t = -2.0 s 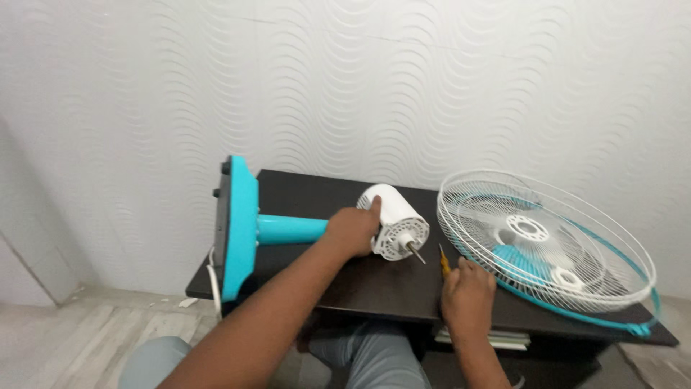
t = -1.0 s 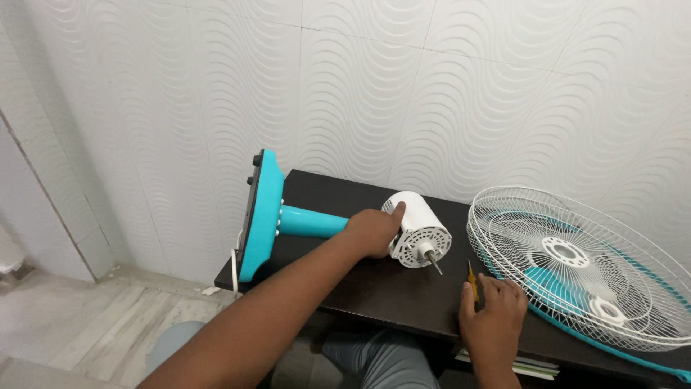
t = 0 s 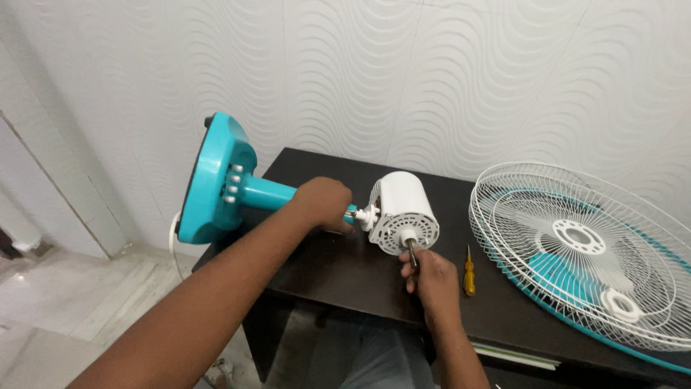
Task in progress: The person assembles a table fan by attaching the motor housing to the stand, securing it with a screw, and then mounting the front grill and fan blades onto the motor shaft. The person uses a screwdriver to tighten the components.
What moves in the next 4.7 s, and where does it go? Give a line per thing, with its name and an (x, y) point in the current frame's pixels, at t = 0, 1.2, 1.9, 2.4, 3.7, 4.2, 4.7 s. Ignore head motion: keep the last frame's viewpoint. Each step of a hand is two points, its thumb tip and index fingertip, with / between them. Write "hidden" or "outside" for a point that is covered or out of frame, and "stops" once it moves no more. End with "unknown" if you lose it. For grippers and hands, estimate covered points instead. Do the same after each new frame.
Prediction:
right hand: (419, 252)/(401, 262) (413, 261)/(399, 277) (408, 263)/(400, 282) (404, 261)/(403, 283) (407, 264)/(400, 286) (410, 263)/(395, 283) (415, 261)/(402, 281)

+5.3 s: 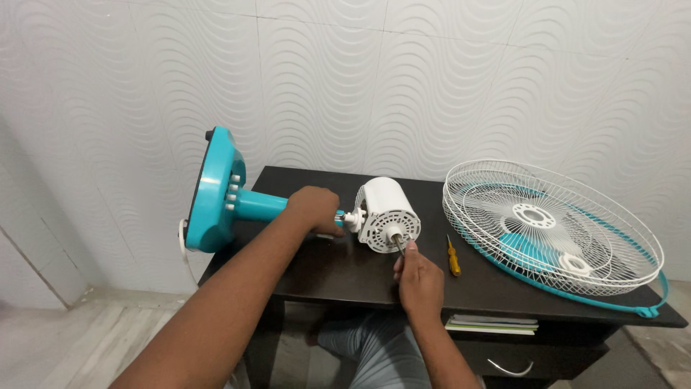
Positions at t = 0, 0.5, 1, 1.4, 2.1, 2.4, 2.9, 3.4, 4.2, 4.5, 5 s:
teal table fan body with white motor: (283, 209) (282, 209) (282, 211) (282, 210) (283, 211) (283, 216) (280, 217) (300, 232) (292, 218) (290, 217) (287, 217)
left hand: (337, 238)/(325, 219) (336, 238)/(324, 219) (337, 237)/(324, 219) (337, 238)/(325, 220) (337, 240)/(325, 222) (337, 244)/(326, 224) (341, 246)/(328, 230) (349, 260)/(334, 249) (373, 250)/(367, 207) (373, 248)/(365, 214) (378, 247)/(366, 210)
right hand: (407, 246)/(398, 271) (403, 249)/(396, 269) (406, 248)/(397, 267) (392, 256)/(406, 270) (401, 250)/(401, 272) (405, 249)/(401, 273) (394, 250)/(424, 240) (380, 255)/(435, 230) (375, 250)/(431, 227) (419, 254)/(454, 229) (509, 250)/(513, 247)

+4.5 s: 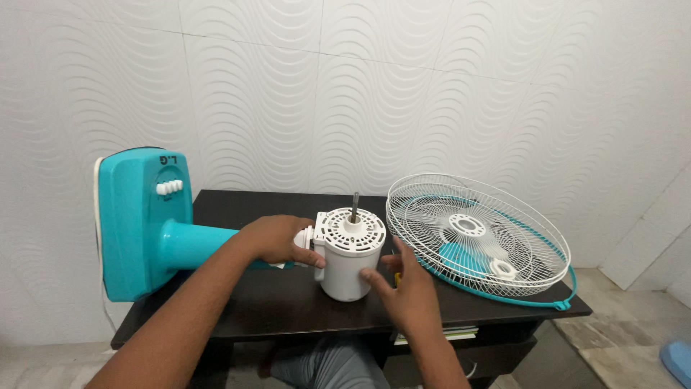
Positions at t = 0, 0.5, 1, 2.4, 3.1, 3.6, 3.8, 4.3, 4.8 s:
teal table fan body with white motor: (229, 244) (225, 244) (225, 245) (225, 239) (236, 246) (234, 248) (233, 247) (234, 245) (243, 244)
white wire rear fan grill: (472, 228) (471, 225) (472, 228) (424, 143) (393, 178) (391, 180) (397, 181) (385, 173) (357, 201)
white plastic lock nut: (502, 269) (502, 269) (510, 268) (510, 222) hidden hidden hidden hidden (435, 251)
left hand: (321, 269)/(312, 233) (326, 267)/(312, 229) (324, 269)/(311, 227) (302, 258)/(313, 221) (303, 262)/(268, 241) (303, 261)/(264, 250) (305, 261)/(266, 246) (303, 258)/(269, 244) (301, 251)/(300, 213)
right hand: (367, 271)/(399, 242) (451, 256)/(454, 253) (454, 254)/(458, 256) (424, 252)/(430, 241) (404, 261)/(410, 249) (403, 251)/(411, 238) (403, 239)/(412, 227) (404, 265)/(412, 255) (389, 298)/(400, 290)

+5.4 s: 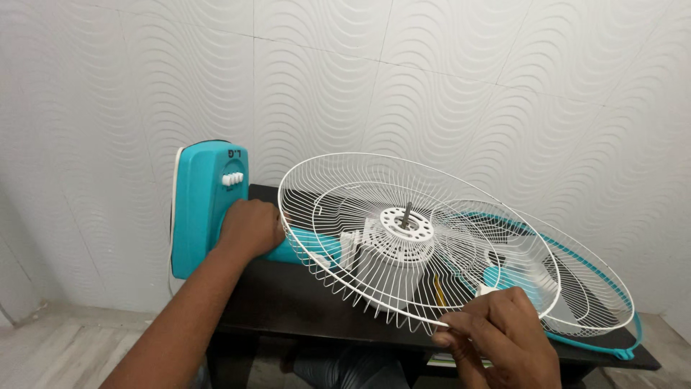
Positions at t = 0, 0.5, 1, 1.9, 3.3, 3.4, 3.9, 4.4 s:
white plastic lock nut: (486, 291) (480, 301) (474, 299) (490, 301) (486, 304) (485, 303) (481, 319) (485, 315)
right hand: (434, 332)/(447, 323) (429, 347)/(440, 334) (425, 348)/(428, 334) (476, 348)/(461, 332) (457, 339)/(449, 321) (457, 340)/(446, 322) (410, 346)/(396, 323) (405, 347)/(395, 322)

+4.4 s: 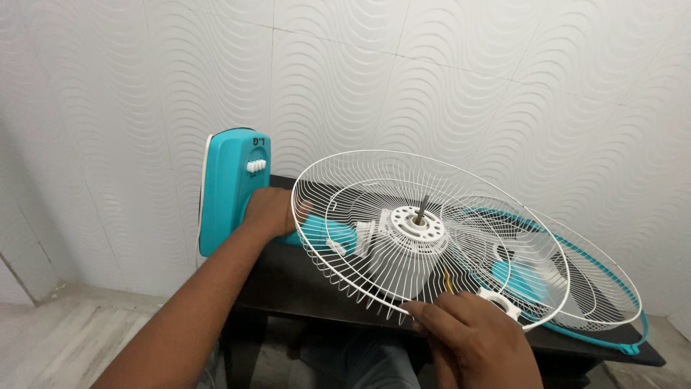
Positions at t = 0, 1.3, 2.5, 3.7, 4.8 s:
white plastic lock nut: (499, 305) (503, 315) (492, 311) (496, 317) (464, 318)
right hand: (418, 332)/(408, 308) (397, 348)/(408, 328) (401, 343)/(410, 330) (394, 350)/(407, 333) (348, 312)/(354, 291)

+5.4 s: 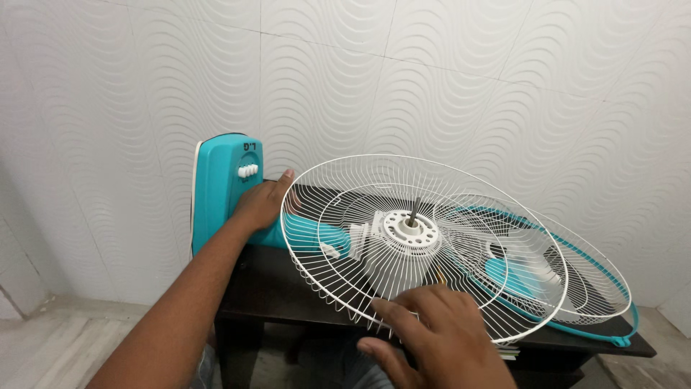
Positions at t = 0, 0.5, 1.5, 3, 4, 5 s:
white plastic lock nut: (448, 327) (442, 335) (497, 240) (436, 207) (409, 227) (407, 225)
left hand: (289, 171)/(287, 203) (295, 203)/(288, 208) (292, 203)/(281, 209) (287, 202)/(279, 206) (292, 207)/(286, 207) (292, 211)/(287, 209)
right hand: (368, 348)/(379, 308) (440, 312)/(451, 298) (486, 256)/(499, 224) (430, 218)/(437, 184) (403, 238)/(402, 220) (399, 235)/(404, 216)

